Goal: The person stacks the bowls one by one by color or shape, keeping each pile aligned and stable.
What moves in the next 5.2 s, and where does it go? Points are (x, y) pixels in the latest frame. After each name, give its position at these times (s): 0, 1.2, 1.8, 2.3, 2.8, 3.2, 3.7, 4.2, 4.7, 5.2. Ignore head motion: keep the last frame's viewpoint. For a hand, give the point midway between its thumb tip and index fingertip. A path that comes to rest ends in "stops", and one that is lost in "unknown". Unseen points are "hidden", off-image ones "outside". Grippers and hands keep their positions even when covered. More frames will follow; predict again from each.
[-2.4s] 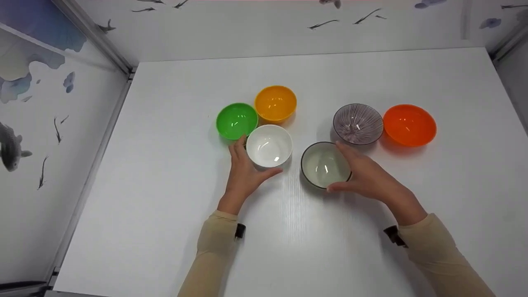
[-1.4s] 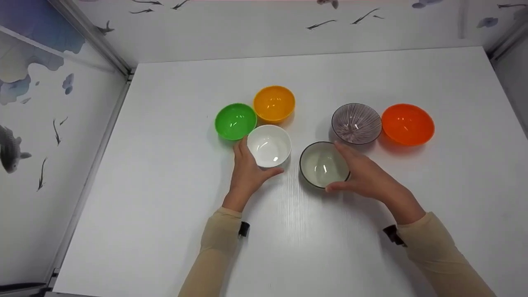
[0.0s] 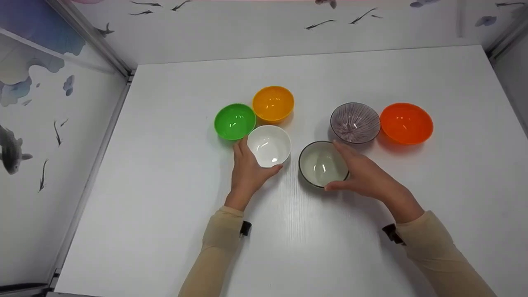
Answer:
white ceramic bowl: (268, 146) (272, 149) (273, 149) (273, 150) (273, 148) (274, 147) (278, 145) (279, 143) (282, 141) (286, 140)

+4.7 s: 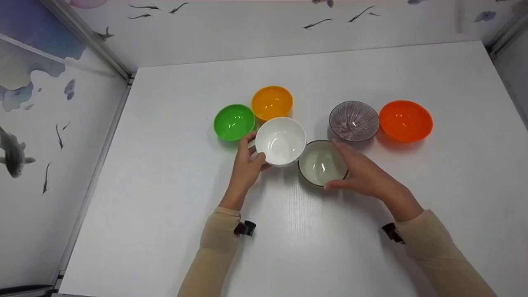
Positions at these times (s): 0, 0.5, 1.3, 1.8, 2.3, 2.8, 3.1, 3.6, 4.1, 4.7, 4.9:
white ceramic bowl: (280, 141) (285, 139) (299, 143) (306, 145) (311, 147) (314, 149) (317, 151) (318, 152) (322, 154) stops
left hand: (265, 144) (270, 141) (282, 142) (289, 144) (293, 143) (296, 142) (299, 142) (300, 143) (303, 143) stops

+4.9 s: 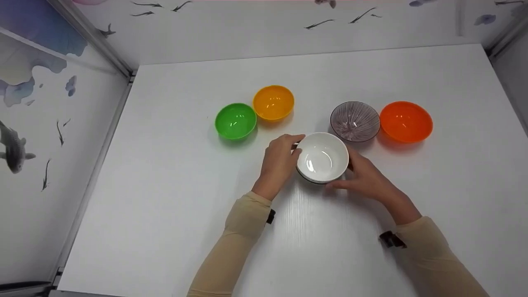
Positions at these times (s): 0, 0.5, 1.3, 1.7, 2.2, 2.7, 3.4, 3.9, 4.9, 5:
left hand: (305, 144) (305, 144) (304, 143) (304, 143) (303, 144) (303, 145) (296, 146) (256, 145) (223, 129) (224, 129)

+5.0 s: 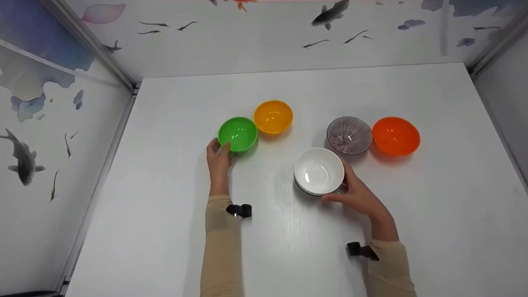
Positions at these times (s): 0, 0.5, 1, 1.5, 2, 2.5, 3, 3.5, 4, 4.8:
green plastic bowl: (238, 134) (238, 135) (237, 137) (239, 138) (255, 143) (268, 144) (284, 148) (307, 155) (318, 162) (319, 167)
left hand: (227, 141) (230, 144) (228, 145) (230, 147) (244, 148) (255, 147) (270, 148) (290, 150) (300, 153) (302, 157)

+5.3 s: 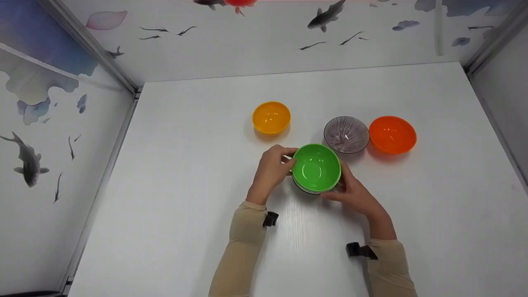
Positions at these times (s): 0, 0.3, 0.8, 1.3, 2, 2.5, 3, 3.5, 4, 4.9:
left hand: (300, 156) (300, 156) (301, 156) (300, 156) (298, 156) (298, 154) (298, 157) (300, 156) (301, 154) (285, 143)

